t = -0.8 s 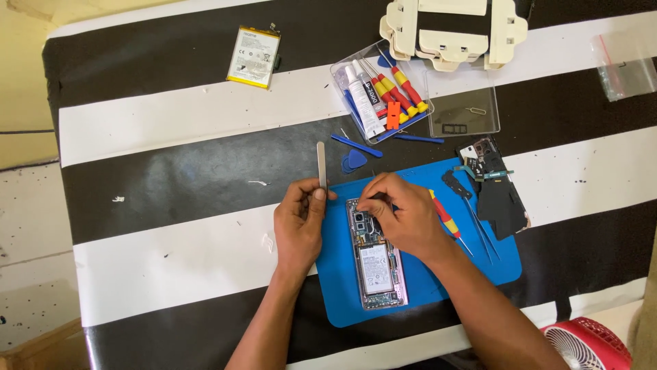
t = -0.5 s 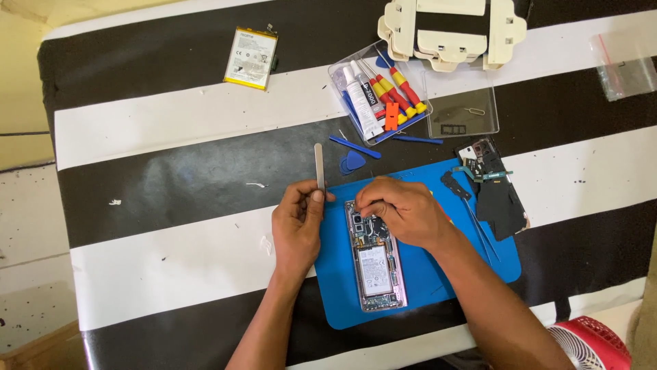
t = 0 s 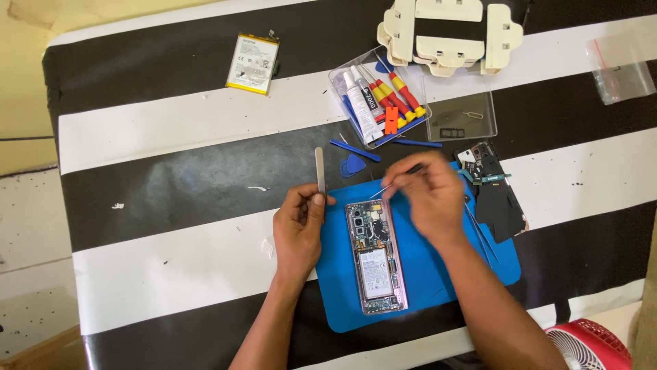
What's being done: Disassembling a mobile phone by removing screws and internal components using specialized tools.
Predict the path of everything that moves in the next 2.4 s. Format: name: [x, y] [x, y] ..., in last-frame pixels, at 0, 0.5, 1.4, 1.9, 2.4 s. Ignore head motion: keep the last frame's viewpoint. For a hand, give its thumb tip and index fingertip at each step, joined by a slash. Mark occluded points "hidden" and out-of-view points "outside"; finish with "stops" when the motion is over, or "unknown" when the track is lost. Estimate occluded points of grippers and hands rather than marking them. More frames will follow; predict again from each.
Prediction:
thin black precision screwdriver: [396, 181] [462, 149] [417, 168] stops
red and yellow screwdriver: [447, 223] [447, 223] [447, 223] [448, 210] [453, 206]
right hand: [396, 174]/[400, 173] [465, 135]/[473, 118] [521, 138]/[518, 132] [446, 219]/[438, 191] [446, 216]/[482, 178]

